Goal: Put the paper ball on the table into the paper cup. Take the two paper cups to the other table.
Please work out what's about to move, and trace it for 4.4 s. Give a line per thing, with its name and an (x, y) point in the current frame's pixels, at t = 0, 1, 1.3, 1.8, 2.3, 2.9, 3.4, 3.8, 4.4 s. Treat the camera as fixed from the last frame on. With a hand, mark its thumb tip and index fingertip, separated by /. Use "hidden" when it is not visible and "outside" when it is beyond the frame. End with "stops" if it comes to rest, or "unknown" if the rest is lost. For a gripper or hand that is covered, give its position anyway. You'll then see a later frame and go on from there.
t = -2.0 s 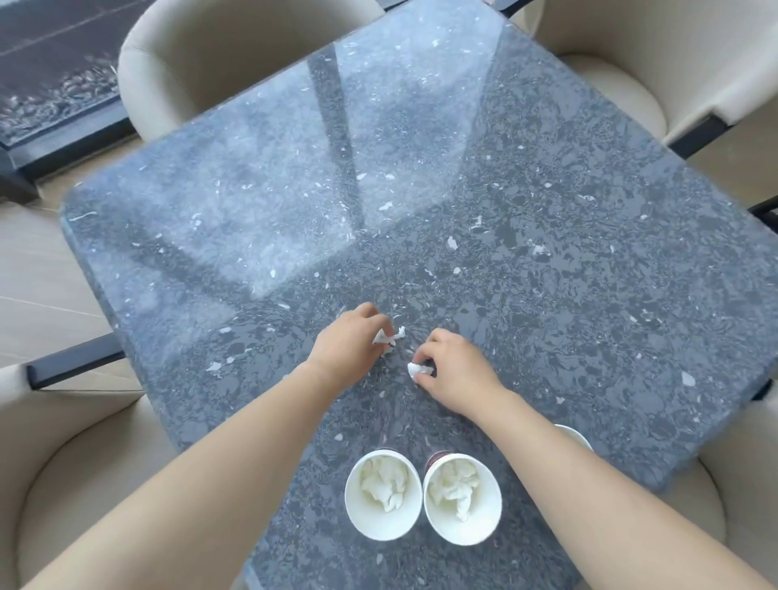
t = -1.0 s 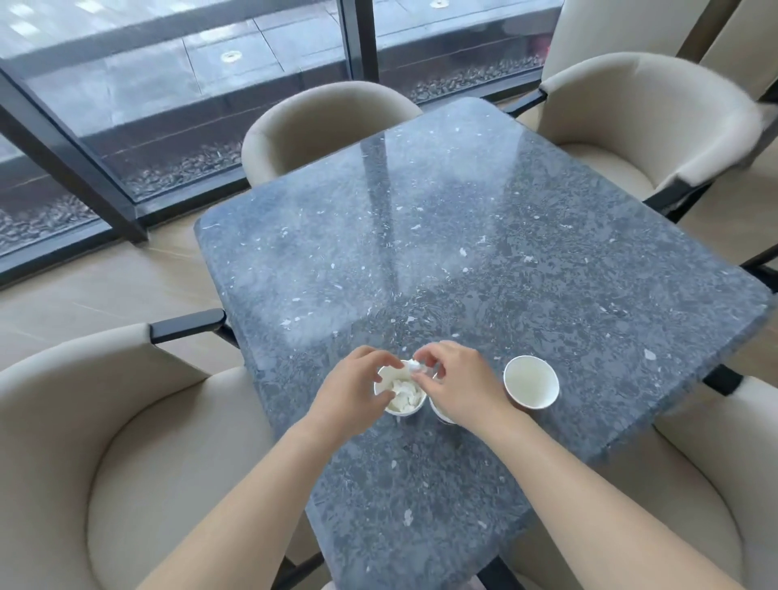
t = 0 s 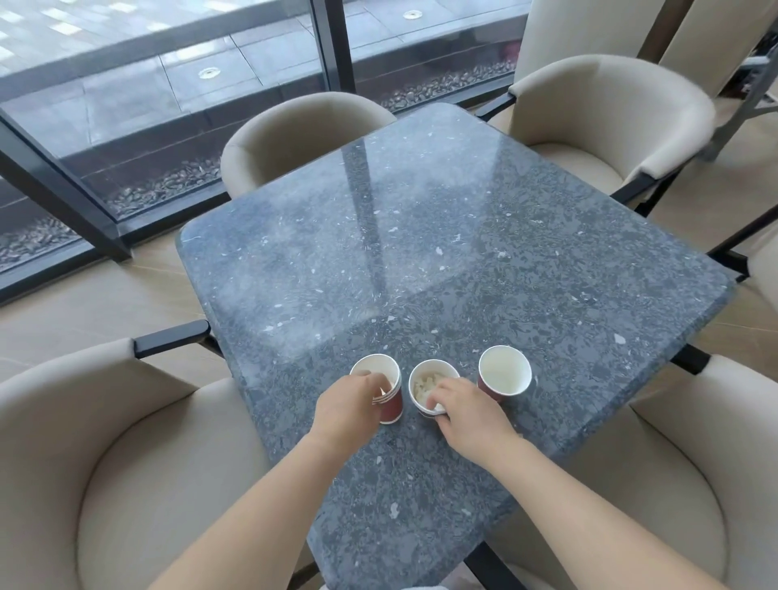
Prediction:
stack of red paper cups: (381, 387) (462, 347) (462, 363) (457, 369) (454, 390) (444, 537) outside outside hidden
stack of red paper cups: (432, 387) (529, 347) (517, 364) (503, 375) (501, 389) (506, 548) outside outside hidden
left hand: (372, 401)/(388, 387) (459, 359)/(470, 348) (457, 369)/(467, 357) (451, 387)/(456, 375) (448, 400)/(458, 388) (426, 544)/(454, 530) outside outside unknown
right hand: (436, 409)/(427, 403) (533, 371)/(524, 357) (522, 384)/(514, 375) (505, 397)/(501, 393) (504, 405)/(498, 394) (502, 583)/(500, 550) outside outside unknown

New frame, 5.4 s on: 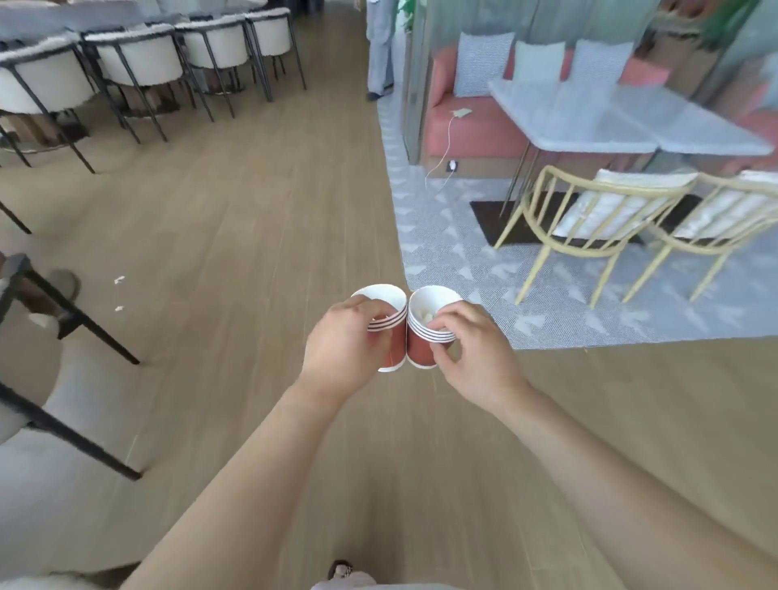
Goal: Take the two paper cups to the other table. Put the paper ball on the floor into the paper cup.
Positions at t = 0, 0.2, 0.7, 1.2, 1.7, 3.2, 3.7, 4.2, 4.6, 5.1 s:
stack of red paper cups: (385, 326) (401, 299) (212, 297) (23, 266) (15, 188) (40, 78) outside outside outside outside
stack of red paper cups: (430, 325) (444, 304) (254, 289) (67, 252) (49, 178) (63, 69) (2, 66) outside outside outside
left hand: (385, 325)/(394, 317) (396, 300)/(412, 294) (205, 293)/(217, 288) (19, 254)/(21, 256) (8, 180)/(11, 179) (35, 73)/(37, 72) outside outside outside outside
right hand: (441, 345)/(433, 330) (455, 322)/(449, 306) (266, 301)/(258, 291) (80, 255)/(69, 248) (60, 180)/(47, 174) (71, 72)/(64, 67) (12, 68)/(2, 63) outside outside outside

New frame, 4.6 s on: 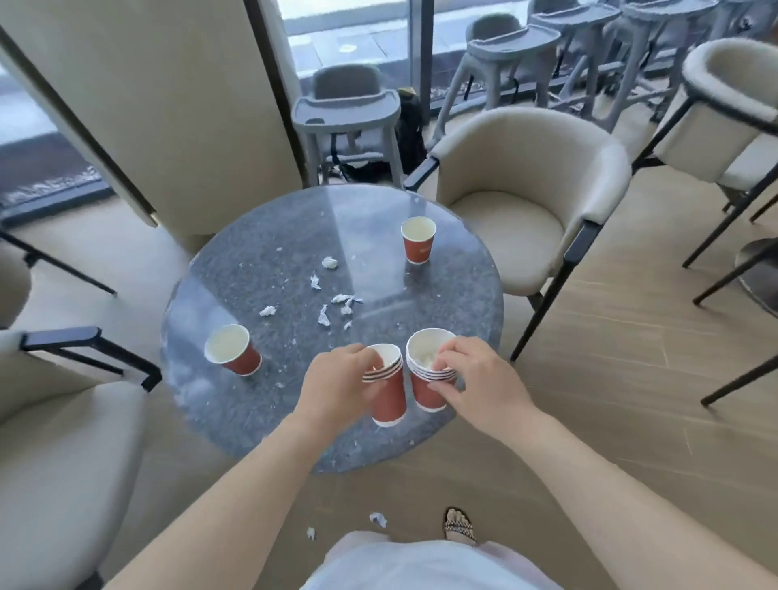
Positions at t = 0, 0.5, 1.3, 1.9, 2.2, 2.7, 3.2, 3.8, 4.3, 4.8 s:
stack of red paper cups: (384, 383) (382, 374) (380, 364) stops
stack of red paper cups: (429, 369) (415, 355) (418, 347) stops
small white paper ball: (311, 533) (311, 533) (311, 533) (311, 533) (311, 533) (311, 533) (311, 533) (312, 533) (313, 533) (337, 533)
left hand: (382, 378)/(376, 367) (383, 380)/(377, 372) (382, 369)/(370, 363) (242, 546)/(241, 545) outside outside (286, 550)/(286, 548) (312, 529)/(308, 524) (323, 546)/(318, 528) (332, 534)/(333, 531)
right hand: (432, 384)/(437, 372) (428, 368)/(430, 361) (415, 357)/(409, 348) (287, 520)/(279, 511) outside outside (310, 544)/(305, 532) (328, 529)/(326, 521) (352, 530)/(345, 525) (373, 531)/(366, 519)

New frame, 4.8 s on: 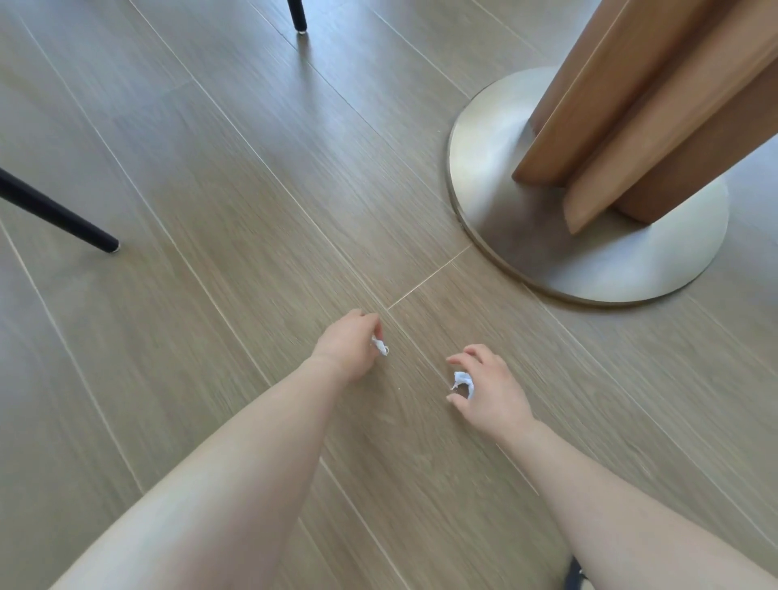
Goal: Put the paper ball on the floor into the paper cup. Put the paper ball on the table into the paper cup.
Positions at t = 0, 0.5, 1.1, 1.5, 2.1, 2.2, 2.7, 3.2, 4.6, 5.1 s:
small white paper ball: (381, 347) (352, 348) hidden hidden hidden hidden hidden hidden hidden hidden
crumpled white paper scrap: (463, 383) (409, 373) hidden hidden hidden hidden hidden hidden hidden hidden
left hand: (372, 341)/(376, 337) (347, 345)/(351, 342) unknown
right hand: (450, 396)/(448, 365) (414, 358)/(400, 359) unknown

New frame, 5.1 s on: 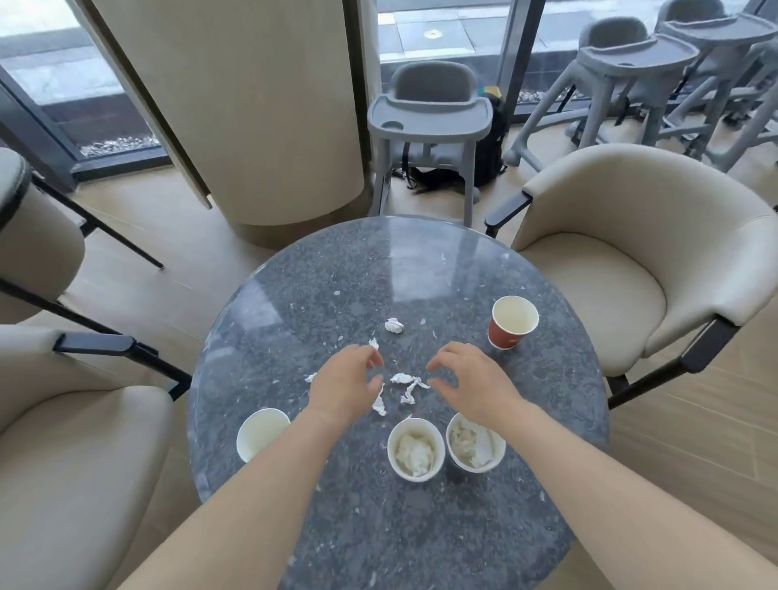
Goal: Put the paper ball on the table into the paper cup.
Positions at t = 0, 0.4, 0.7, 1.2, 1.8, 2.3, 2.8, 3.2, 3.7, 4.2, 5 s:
crumpled white paper ball: (311, 378) (315, 380) (318, 381) (354, 362) (374, 390) (377, 390) (382, 398) (376, 403) (359, 423) (399, 414) hidden
round white paper ball: (394, 325) (394, 325) (394, 325) hidden hidden (414, 377) (406, 390) (414, 388) (428, 385) (444, 381) hidden
small twisted white paper scrap: (373, 344) (373, 344) (373, 344) (387, 340) (401, 352) hidden hidden hidden hidden hidden hidden
long crumpled white paper scrap: (379, 403) (379, 403) (379, 403) (379, 403) (379, 403) (377, 405) (387, 400) (402, 403) (394, 412) hidden hidden
crumpled white paper scrap: (406, 382) (406, 382) (406, 382) (406, 382) (406, 382) (398, 386) (404, 404) (419, 406) (429, 401) (441, 395) hidden
left hand: (379, 371)/(379, 362) (337, 373)/(341, 366) (316, 376)/(317, 363) (353, 358)/(353, 355) (374, 386)/(375, 375) (394, 418)/(383, 378) (380, 400)/(382, 384) (374, 400)/(375, 392) (368, 417)/(365, 413) (402, 419)/(406, 406) (408, 417)/(414, 405)
right hand: (429, 376)/(428, 367) (400, 358)/(398, 349) (382, 352)/(374, 344) (389, 336)/(381, 341) (405, 345)/(392, 352) (410, 391)/(397, 372) (406, 390)/(395, 382) (407, 393)/(399, 385) (417, 405)/(409, 412) (440, 383)/(432, 386) (458, 427)/(456, 424)

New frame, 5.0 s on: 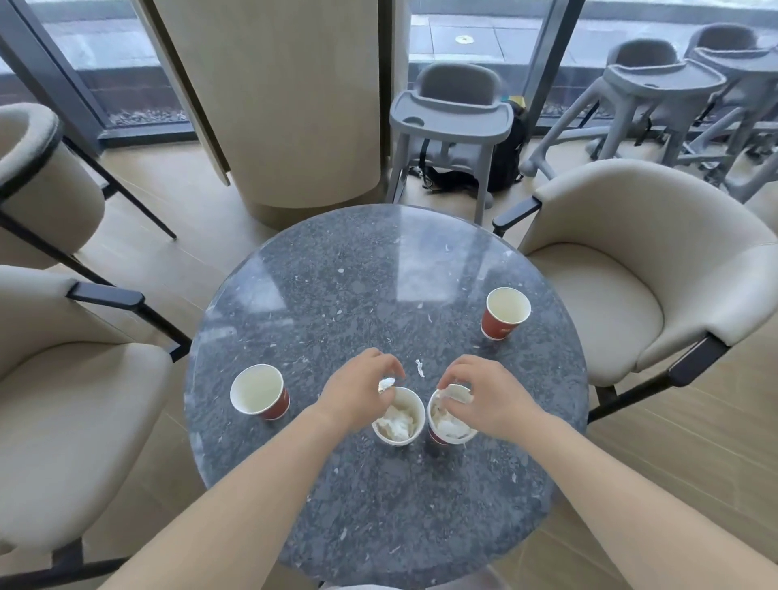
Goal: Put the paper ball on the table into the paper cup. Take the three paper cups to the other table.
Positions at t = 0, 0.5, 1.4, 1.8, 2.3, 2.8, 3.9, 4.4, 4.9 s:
stack of red paper cups: (399, 416) (399, 416) (399, 416) (399, 416) (399, 416) (399, 416) (399, 416) (401, 415) (350, 384)
stack of red paper cups: (451, 416) (451, 416) (451, 416) (451, 416) (451, 416) (451, 416) (451, 416) (449, 415) (407, 389)
tiny white paper scrap: (393, 405) (393, 405) (393, 405) (393, 405) (397, 404) (425, 373) hidden hidden hidden
left hand: (396, 384)/(403, 374) (396, 365)/(401, 355) (380, 383)/(384, 379) (371, 365)/(375, 362) (365, 389)/(366, 381) (381, 386)/(381, 383) (403, 416)/(407, 407) (402, 435)/(411, 421) (345, 393)/(351, 378)
right hand: (442, 397)/(441, 394) (446, 375)/(444, 366) (422, 367)/(420, 371) (408, 381)/(408, 383) (401, 388)/(400, 392) (433, 365)/(433, 366) (451, 414)/(446, 405) (443, 442)/(440, 427) (416, 397)/(413, 398)

